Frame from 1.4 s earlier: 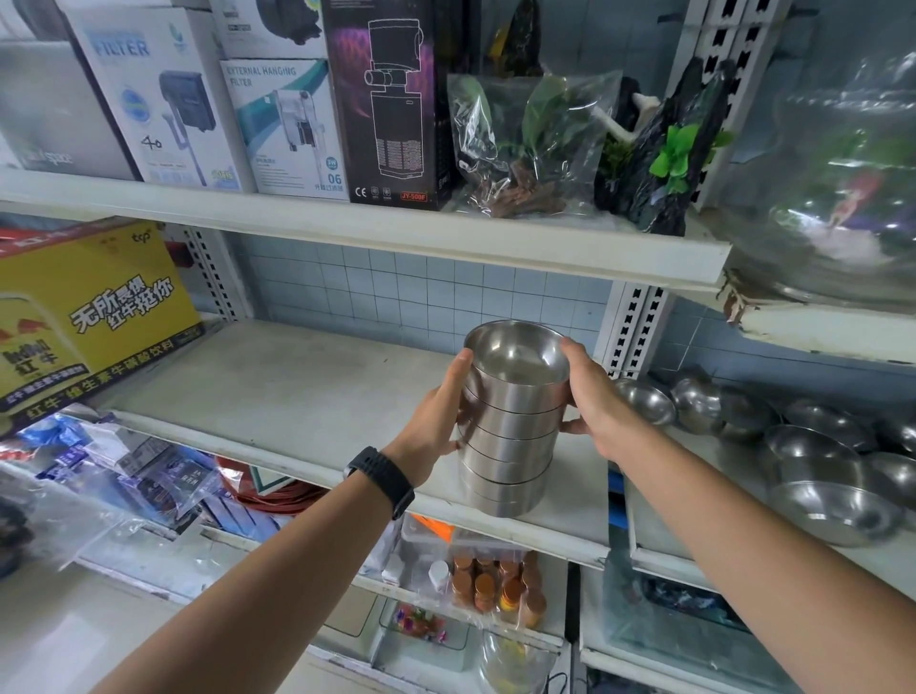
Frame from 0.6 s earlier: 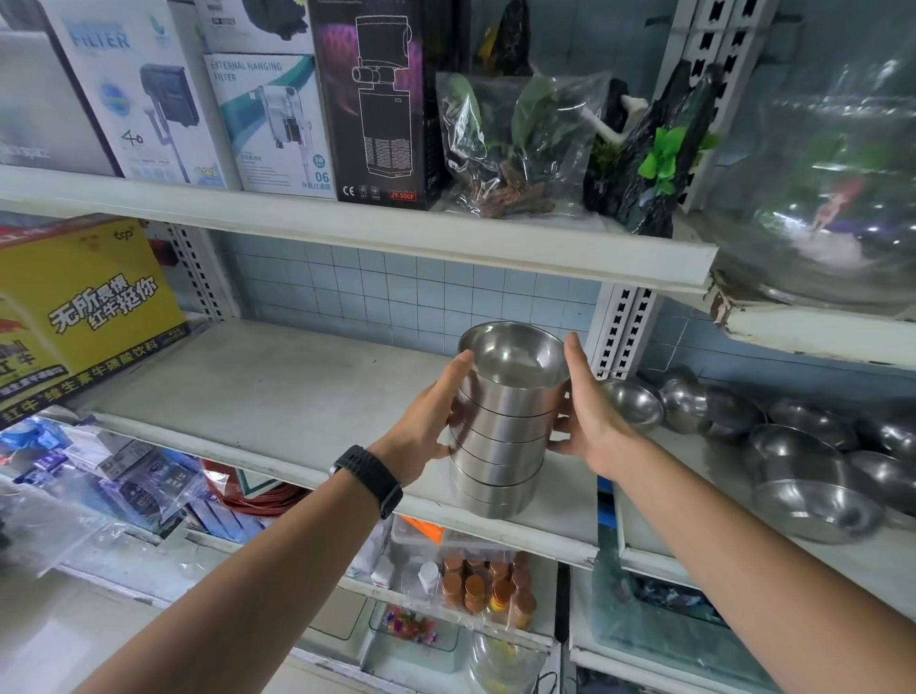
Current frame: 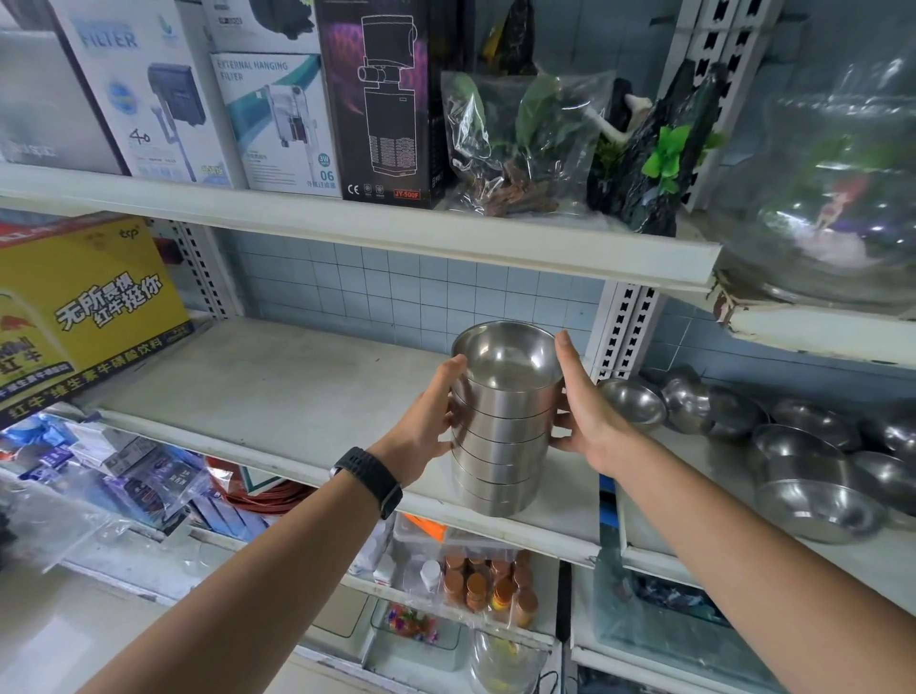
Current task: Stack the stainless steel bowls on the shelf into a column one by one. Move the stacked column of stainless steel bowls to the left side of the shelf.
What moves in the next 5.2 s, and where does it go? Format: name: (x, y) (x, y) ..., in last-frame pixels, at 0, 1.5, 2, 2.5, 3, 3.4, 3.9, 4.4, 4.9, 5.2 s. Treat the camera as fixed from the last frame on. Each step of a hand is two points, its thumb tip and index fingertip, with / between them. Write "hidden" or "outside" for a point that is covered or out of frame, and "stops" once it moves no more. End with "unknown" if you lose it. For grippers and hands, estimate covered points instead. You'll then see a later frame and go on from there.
left hand: (466, 361)/(482, 396) (471, 348)/(464, 370) (545, 335)/(508, 307) (726, 415)/(673, 413) (880, 535)/(798, 501) (875, 555)/(802, 518) (809, 512)/(741, 495) (818, 497)/(730, 486) (714, 509)/(741, 445) (750, 487)/(727, 448)
right hand: (556, 330)/(526, 369) (556, 327)/(546, 368) (599, 369)/(621, 386) (762, 440)/(785, 455) outside outside outside outside outside outside

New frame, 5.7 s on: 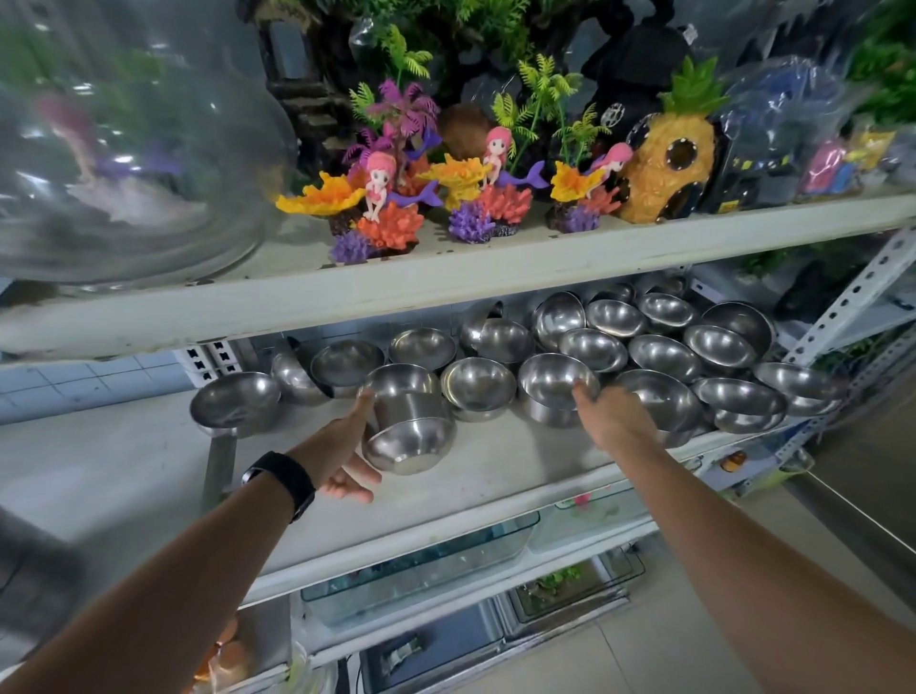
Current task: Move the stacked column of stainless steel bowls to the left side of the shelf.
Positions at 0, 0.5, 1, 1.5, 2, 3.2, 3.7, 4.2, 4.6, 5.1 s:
straight-sided steel bowl: (409, 434) (424, 438) (386, 480) (333, 487) (303, 500) (272, 536) (278, 552) stops
straight-sided steel bowl: (555, 388) (556, 387) (556, 391) (564, 390) (525, 377) (284, 460) (273, 487) (268, 491) stops
left hand: (369, 387)/(378, 437) (403, 428)/(394, 456) (347, 454)/(358, 483) (285, 467)/(301, 458) (241, 477)/(272, 474) (200, 490)/(239, 517) (198, 491)/(236, 521) (163, 493)/(221, 513) (182, 485)/(215, 521) (184, 488)/(222, 509)
right hand: (577, 379)/(596, 420) (579, 389)/(586, 399) (585, 388)/(587, 393) (597, 397)/(590, 401) (564, 385)/(548, 394) (324, 418)/(311, 432) (318, 446)/(314, 450) (319, 453)/(314, 483) (300, 449)/(297, 477) (310, 456)/(303, 447)

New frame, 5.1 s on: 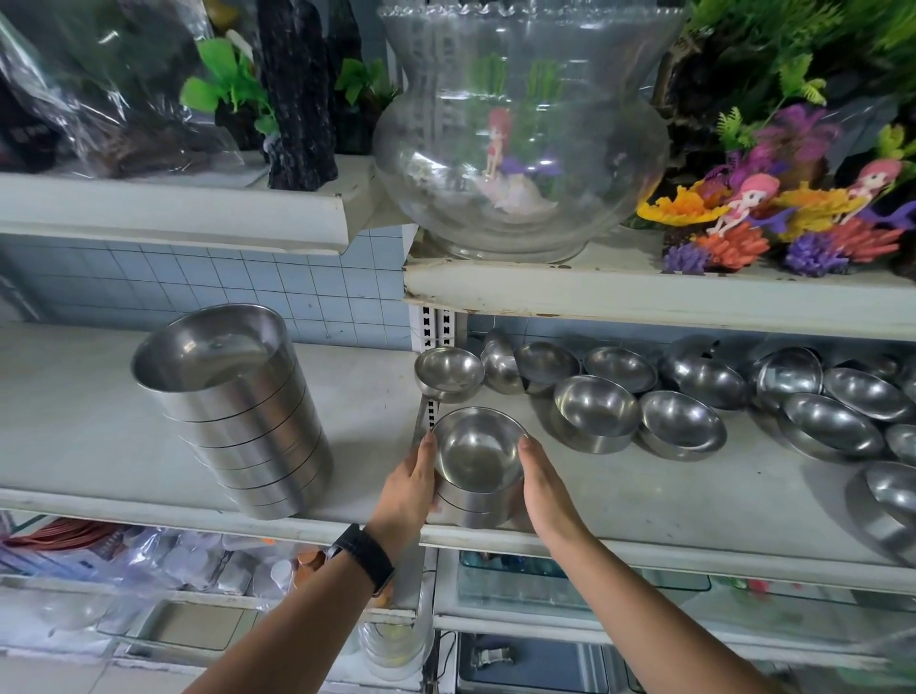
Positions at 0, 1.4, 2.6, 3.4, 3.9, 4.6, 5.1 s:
straight-sided steel bowl: (478, 456) (474, 463) (497, 466) stops
straight-sided steel bowl: (890, 508) (890, 508) (890, 508) (890, 508) (890, 508) outside (915, 508)
left hand: (427, 430)/(447, 457) (428, 434)/(441, 438) (599, 411)/(593, 400) (768, 439)/(723, 454) (791, 458)/(742, 473) (723, 468)/(679, 488) (608, 458)/(592, 457)
right hand: (525, 438)/(512, 428) (519, 439)/(505, 445) (774, 429)/(799, 448) outside outside outside outside

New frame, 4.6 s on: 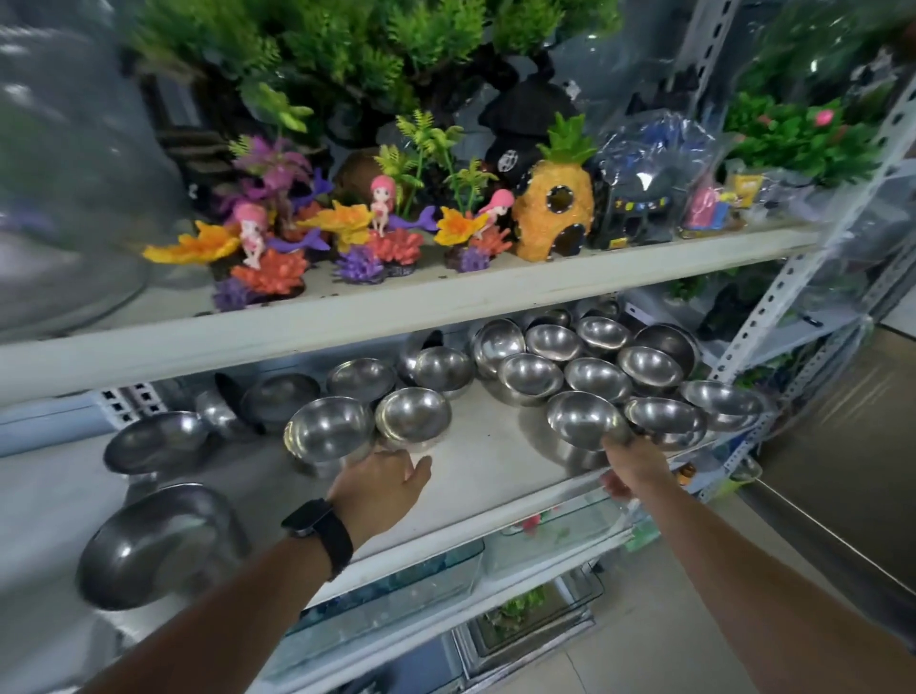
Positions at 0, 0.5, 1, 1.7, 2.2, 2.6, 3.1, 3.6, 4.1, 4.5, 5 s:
straight-sided steel bowl: (329, 434) (329, 434) (331, 432) (333, 435) (338, 436) (344, 433) (330, 426) (212, 484) (132, 523) (126, 543) (131, 582)
straight-sided steel bowl: (584, 428) (580, 425) (576, 423) (571, 424) (553, 420) (526, 405) (468, 387) (389, 402) (298, 425) (241, 429) (150, 485)
left hand: (425, 454)/(402, 485) (343, 479)/(336, 482) (314, 435)/(296, 455) (290, 434)/(293, 435) (289, 437)/(289, 432) (294, 430)/(298, 427) (265, 424)/(275, 420) (115, 491)/(150, 472) (26, 541)/(75, 529) (26, 546)/(86, 546) (37, 538)/(93, 541)
right hand: (606, 439)/(609, 466) (599, 433)/(602, 448) (600, 415)/(602, 429) (603, 414)/(593, 426) (593, 411)/(578, 428) (565, 395)/(552, 414) (507, 370)/(498, 400) (429, 371)/(417, 402) (343, 390)/(343, 430) (303, 392)/(300, 437) (221, 428)/(218, 465)

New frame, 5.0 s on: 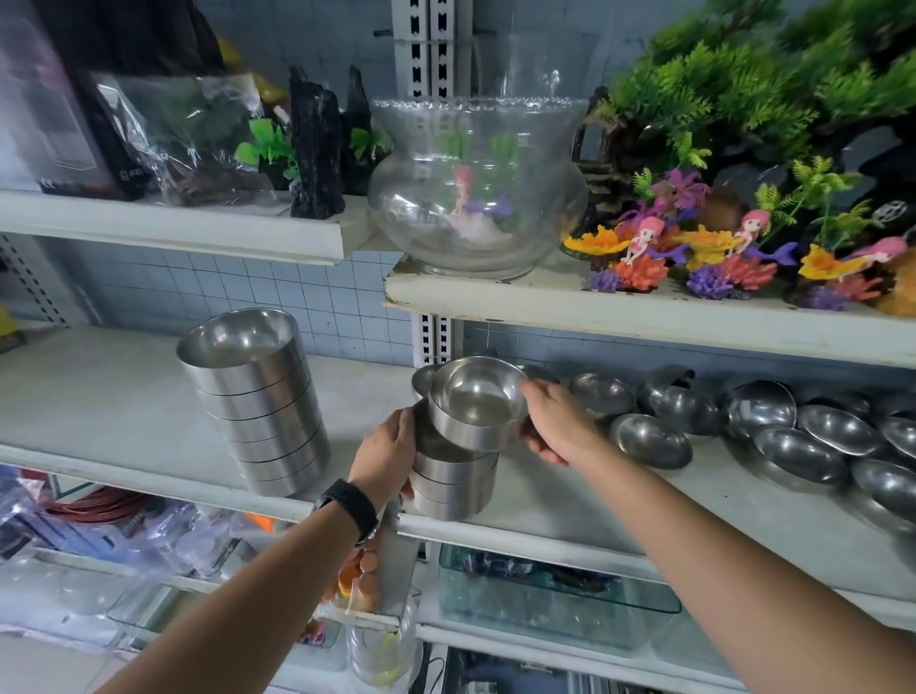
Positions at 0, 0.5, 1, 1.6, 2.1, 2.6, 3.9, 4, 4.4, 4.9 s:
straight-sided steel bowl: (477, 402) (451, 412) (451, 414) (453, 417) (449, 416) (445, 414) (457, 419) stops
left hand: (407, 408)/(425, 426) (392, 387)/(418, 450) (400, 387)/(415, 450) (399, 395)/(414, 422) (393, 395)/(407, 426) (391, 391)/(406, 430) (500, 362)/(477, 368) (529, 374)/(504, 381) (629, 407)/(597, 421) (624, 441)/(587, 454)
right hand: (527, 381)/(514, 408) (499, 390)/(496, 421) (491, 385)/(494, 426) (505, 400)/(483, 413) (500, 402)/(479, 417) (497, 402)/(474, 420) (587, 398)/(605, 409) (611, 410)/(630, 417) (706, 441)/(727, 447) (706, 446)/(729, 455)

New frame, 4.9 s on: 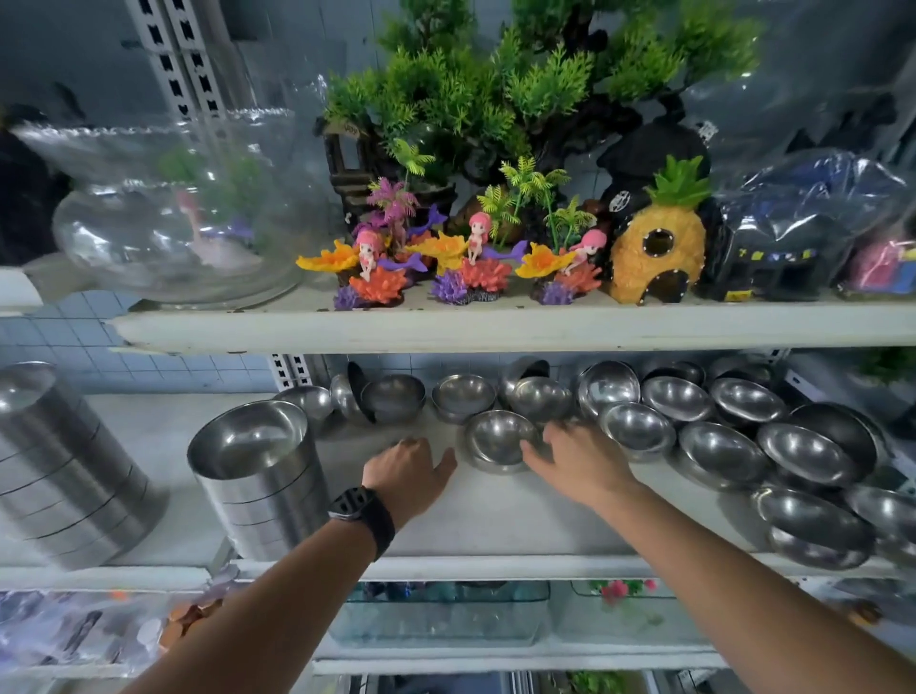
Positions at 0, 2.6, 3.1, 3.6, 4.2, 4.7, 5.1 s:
small round steel bowl: (306, 405) (306, 405) (333, 406) (338, 419) (353, 428) (359, 429) (360, 426)
small round steel bowl: (349, 393) (349, 393) (367, 402) (379, 412) (401, 420) (410, 397) (424, 372)

